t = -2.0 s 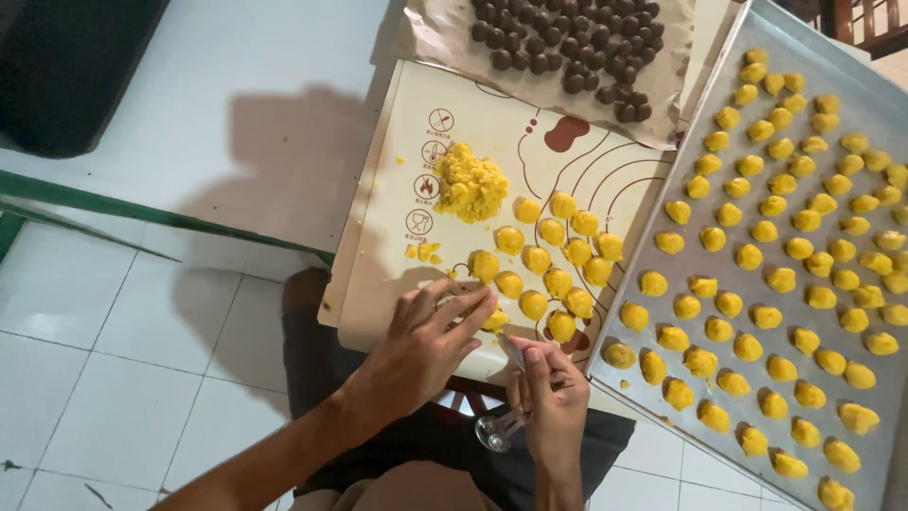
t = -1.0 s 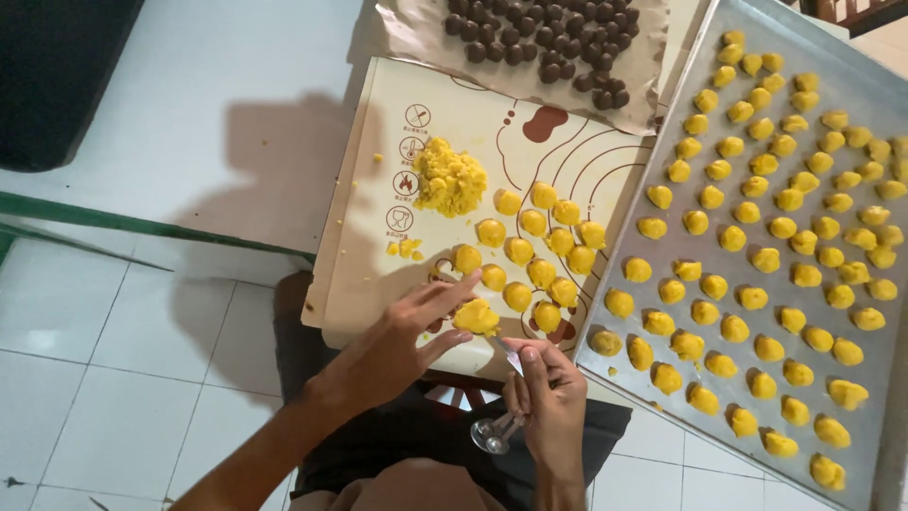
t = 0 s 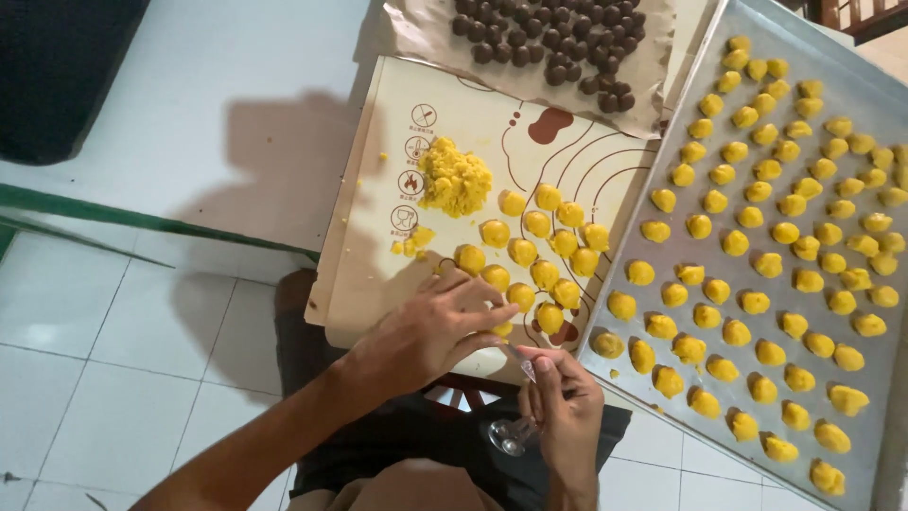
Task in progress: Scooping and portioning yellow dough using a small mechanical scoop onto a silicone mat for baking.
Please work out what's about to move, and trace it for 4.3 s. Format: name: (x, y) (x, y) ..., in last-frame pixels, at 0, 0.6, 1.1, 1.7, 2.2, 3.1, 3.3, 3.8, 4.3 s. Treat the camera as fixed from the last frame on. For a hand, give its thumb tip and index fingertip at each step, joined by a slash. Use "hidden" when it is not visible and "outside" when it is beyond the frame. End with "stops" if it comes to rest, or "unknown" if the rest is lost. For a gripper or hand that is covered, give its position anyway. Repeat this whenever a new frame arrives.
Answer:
metal measuring spoon set: (528, 395) (523, 398) (527, 396) (521, 389) (517, 380) (531, 396) (537, 399) (535, 391) (534, 381)
yellow dough portion: (498, 325) (493, 315) (490, 329) (484, 318) (483, 311) (489, 328) (496, 334) (491, 318) (498, 300)
left hand: (499, 345)/(519, 311) (493, 367)/(514, 301) (496, 345)/(524, 296) (512, 325)/(511, 306) (499, 283)/(502, 285) (494, 346)/(507, 321) (500, 349)/(508, 329) (493, 335)/(509, 319) (500, 314)/(519, 291)
right hand: (540, 359)/(516, 351) (541, 355)/(515, 348) (539, 362)/(513, 358) (529, 351)/(504, 346) (530, 350)/(505, 343) (540, 358)/(514, 353) (545, 361)/(518, 357) (541, 346)/(513, 341) (544, 326)/(518, 326)

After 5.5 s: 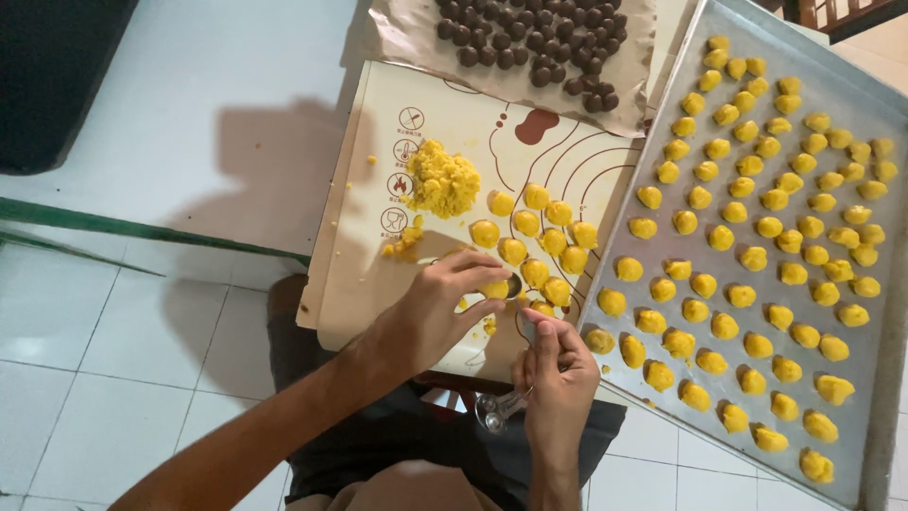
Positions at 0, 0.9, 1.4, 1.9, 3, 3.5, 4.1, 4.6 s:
metal measuring spoon set: (521, 363) (528, 392) (529, 393) (526, 390) (537, 394) (550, 395) (547, 393) (529, 385)
yellow dough portion: (494, 288) hidden hidden (528, 177) (512, 180) stops
yellow dough portion: hidden hidden hidden hidden hidden hidden (441, 275) (422, 267)
left hand: (502, 303)/(511, 272) (505, 188)/(532, 161) (482, 167)/(470, 167) (522, 163)/(528, 159) (425, 266)/(423, 234) (493, 308)/(432, 236) (454, 278)/(436, 245) (426, 301)/(442, 268)
right hand: (544, 322)/(520, 315) (548, 359)/(523, 355) (550, 365)/(527, 357) (549, 361)/(528, 356) (561, 367)/(539, 361) (577, 371)/(554, 361) (571, 368)/(548, 361) (551, 358)/(527, 352)

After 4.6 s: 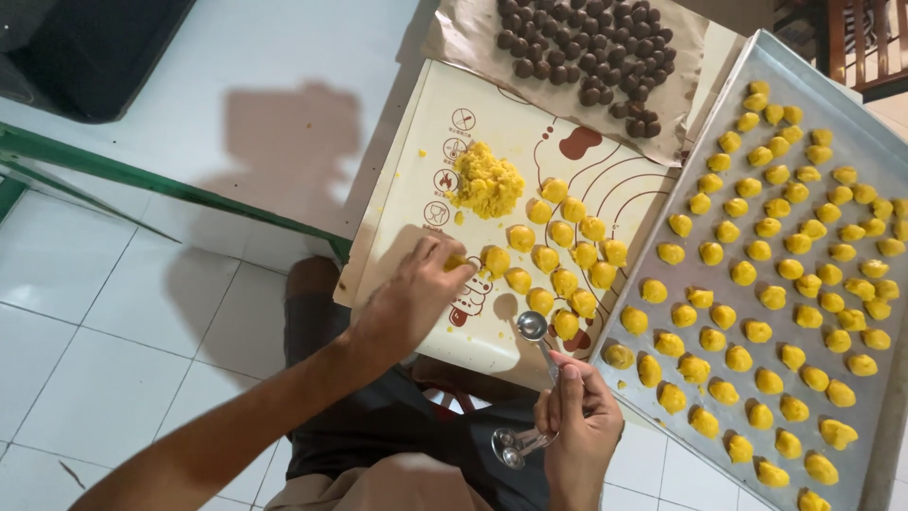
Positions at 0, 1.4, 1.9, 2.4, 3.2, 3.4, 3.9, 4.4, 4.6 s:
metal measuring spoon set: (548, 389) (534, 388) (515, 382) stops
yellow dough portion: (454, 263) (433, 190) (462, 241) (491, 292) (496, 296) (497, 299) (491, 299) (493, 293) (493, 289)
left hand: (454, 296)/(474, 267) (455, 197)/(457, 192) (477, 312)/(511, 281) (483, 306)/(492, 278) (464, 209)/(479, 180) (465, 204)/(470, 189) (469, 207)/(471, 187) (492, 313)/(519, 284) (491, 316)/(518, 284)
right hand: (572, 366)/(548, 357) (557, 359)/(532, 352) (537, 325)/(511, 319) (534, 328)/(510, 320) (534, 333)/(510, 326) (537, 334)/(513, 327) (532, 334)/(506, 327) (539, 331)/(514, 326) (541, 331)/(515, 330)

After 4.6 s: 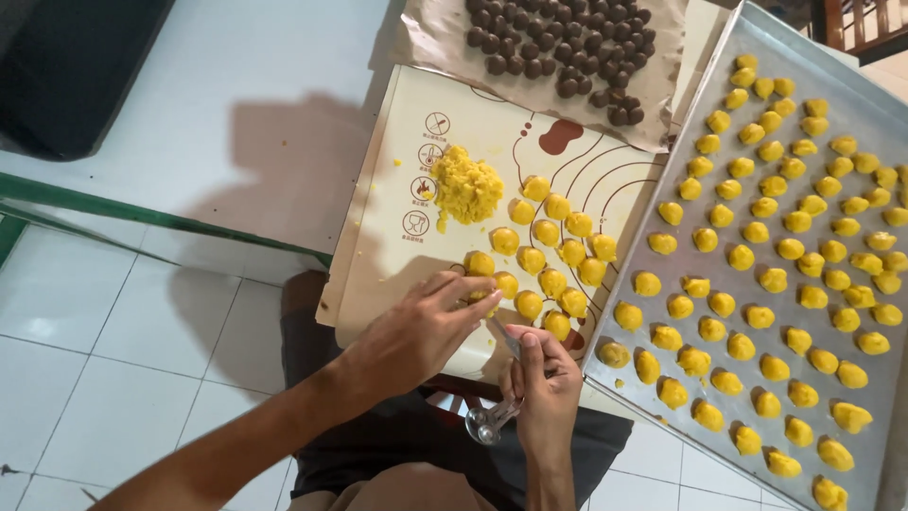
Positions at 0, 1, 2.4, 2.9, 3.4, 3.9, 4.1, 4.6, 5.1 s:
metal measuring spoon set: (508, 383) (500, 367) (523, 362) (528, 368) (523, 378) (523, 369) stops
yellow dough portion: (478, 295) (469, 298) (498, 289) (508, 292) (506, 291) (504, 291) (496, 290) (493, 297) (491, 302)
left hand: (476, 323)/(503, 289) (460, 325)/(478, 286) (468, 288)/(469, 264) (495, 341)/(532, 287) (492, 331)/(530, 280) (495, 328)/(503, 269) (497, 322)/(502, 254) (489, 325)/(517, 308) (496, 325)/(526, 291)
right hand: (530, 335)/(505, 335) (517, 338)/(496, 327) (541, 329)/(523, 320) (548, 333)/(530, 320) (550, 331)/(535, 320) (546, 327)/(532, 314) (543, 329)/(527, 315) (534, 339)/(521, 325) (536, 338)/(524, 322)

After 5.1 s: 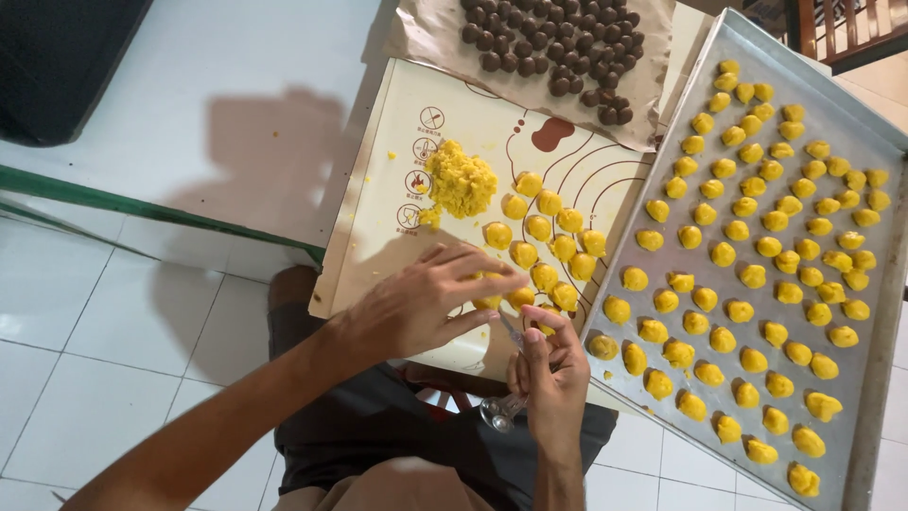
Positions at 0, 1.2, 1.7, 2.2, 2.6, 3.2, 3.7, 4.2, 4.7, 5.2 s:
metal measuring spoon set: (516, 362) (562, 371) (583, 371) (608, 372) (613, 344) (592, 320) (608, 327) (614, 331) (617, 352) (625, 375)
yellow dough portion: (488, 295) (518, 295) (543, 294) (566, 286) (572, 261) (577, 250) (581, 241) (579, 247) (576, 196) (564, 199)
left hand: (493, 317)/(524, 284) (517, 317)/(540, 297) (547, 309)/(572, 290) (550, 298)/(581, 278) (551, 266)/(584, 249) (524, 249)/(575, 244) (582, 243)/(605, 227) (591, 249)/(609, 232) (552, 202)/(586, 195) (513, 175)/(559, 183)
right hand: (532, 331)/(520, 316) (574, 325)/(560, 307) (597, 321)/(579, 302) (614, 317)/(592, 305) (616, 286)/(602, 294) (594, 266)/(574, 275) (619, 270)/(595, 276) (628, 272)/(599, 276) (643, 300)/(612, 297) (649, 327)/(619, 321)

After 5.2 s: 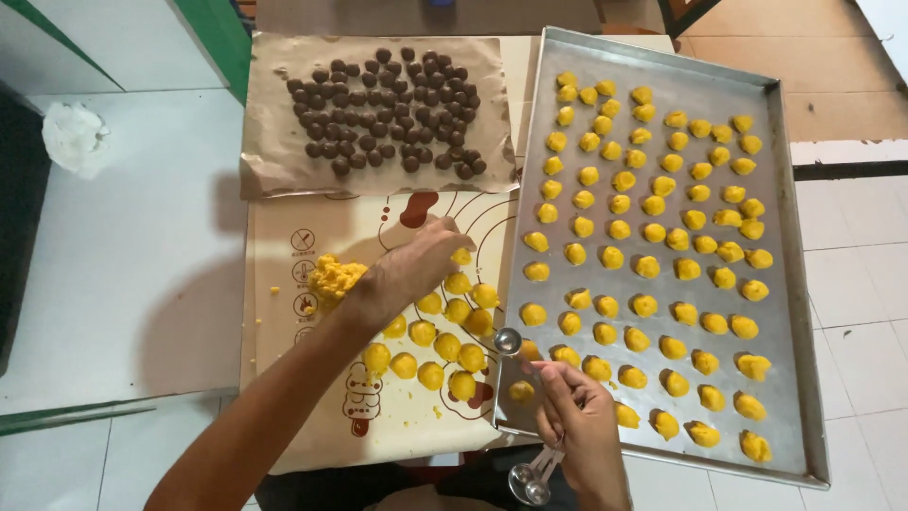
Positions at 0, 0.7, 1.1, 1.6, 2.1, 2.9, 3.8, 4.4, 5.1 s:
metal measuring spoon set: (539, 423) (536, 431) (499, 421) (447, 432) (429, 418) (415, 406) (443, 410) (445, 420) (432, 447)
pinch of yellow dough: hidden hidden hidden hidden hidden hidden hidden (336, 312) (391, 366)
left hand: (398, 259)/(446, 248) (471, 267)/(475, 239) (325, 304)/(311, 272) (336, 327)/(321, 300) (348, 320)/(328, 288) (344, 321)/(333, 300) (338, 331)/(322, 295) (354, 327)/(338, 302) (378, 383)/(393, 342)
right hand: (547, 370)/(525, 368) (542, 377)/(522, 375) (501, 370)/(484, 373) (453, 386)/(438, 385) (429, 370)/(414, 377) (412, 358)/(397, 364) (443, 362)/(426, 365) (444, 369)/(427, 372) (425, 379)/(408, 380)

